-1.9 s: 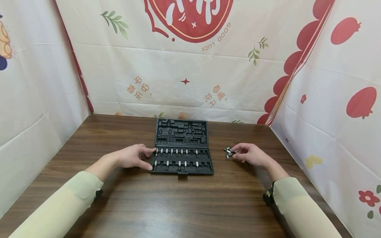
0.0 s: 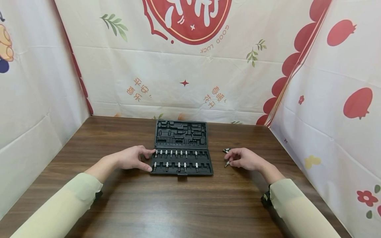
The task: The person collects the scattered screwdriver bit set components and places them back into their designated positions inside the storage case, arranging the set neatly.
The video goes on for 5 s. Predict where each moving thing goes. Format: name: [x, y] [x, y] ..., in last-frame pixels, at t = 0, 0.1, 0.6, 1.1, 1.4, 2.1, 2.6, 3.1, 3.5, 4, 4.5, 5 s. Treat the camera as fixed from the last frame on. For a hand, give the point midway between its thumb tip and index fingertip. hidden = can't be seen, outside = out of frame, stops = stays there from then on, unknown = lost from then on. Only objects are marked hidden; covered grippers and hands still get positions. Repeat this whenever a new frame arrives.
silver screwdriver bit socket: [227, 164] [227, 163] [226, 162] [222, 160] [220, 159] [222, 159] [218, 151] [212, 145] [203, 143] [196, 144] [194, 147] [192, 150]
right hand: [234, 162] [235, 161] [232, 162] [228, 162] [225, 161] [227, 161] [224, 152] [217, 145] [209, 144] [202, 144] [199, 146] [197, 150]

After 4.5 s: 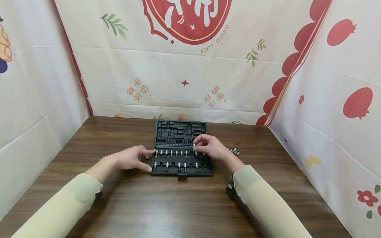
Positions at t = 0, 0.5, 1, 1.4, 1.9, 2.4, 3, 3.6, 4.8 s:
silver screwdriver bit socket: [194, 147] [192, 150] [191, 152] stops
right hand: [199, 146] [197, 150] [197, 152] [197, 153] [198, 153] [197, 153] [198, 153] [198, 153] [213, 145]

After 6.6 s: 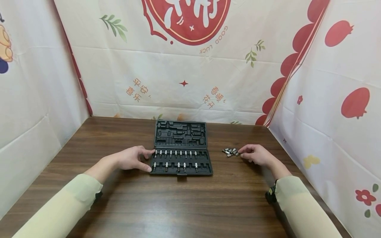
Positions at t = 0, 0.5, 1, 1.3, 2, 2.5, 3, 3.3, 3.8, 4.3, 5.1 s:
silver screwdriver bit socket: [236, 154] [237, 156] [237, 156] [237, 156] [238, 156] [241, 156] [239, 154] [236, 148] [228, 144] [217, 144] [208, 145]
right hand: [245, 154] [245, 158] [245, 161] [245, 161] [243, 157] [246, 157] [244, 155] [241, 150] [234, 145] [223, 144] [213, 146]

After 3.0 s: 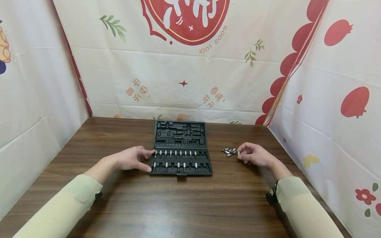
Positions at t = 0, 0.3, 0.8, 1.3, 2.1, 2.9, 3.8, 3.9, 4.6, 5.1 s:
silver screwdriver bit socket: [239, 154] [236, 148] [228, 144] [217, 143] [207, 145] [203, 148] [201, 152] stops
right hand: [244, 155] [241, 149] [233, 145] [222, 144] [212, 146] [208, 149] [207, 152] stops

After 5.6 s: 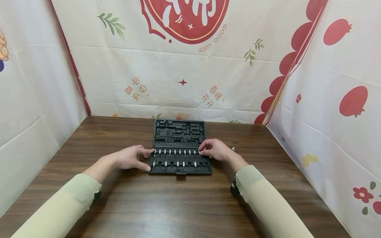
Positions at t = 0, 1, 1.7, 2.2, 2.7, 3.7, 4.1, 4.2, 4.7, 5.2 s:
right hand: [206, 152] [206, 152] [206, 152] [217, 148] [233, 147] [242, 153] [242, 153] [242, 154] [245, 156] [244, 158]

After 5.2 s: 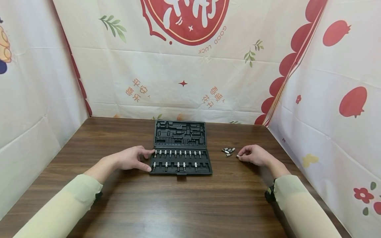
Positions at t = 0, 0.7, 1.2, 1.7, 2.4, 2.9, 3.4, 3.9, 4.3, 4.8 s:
silver screwdriver bit socket: [238, 157] [235, 149] [228, 148] [222, 145] [212, 144] [207, 147] [206, 150] [205, 153] stops
right hand: [244, 158] [241, 150] [234, 148] [227, 145] [217, 144] [213, 146] [212, 149] [211, 153] stops

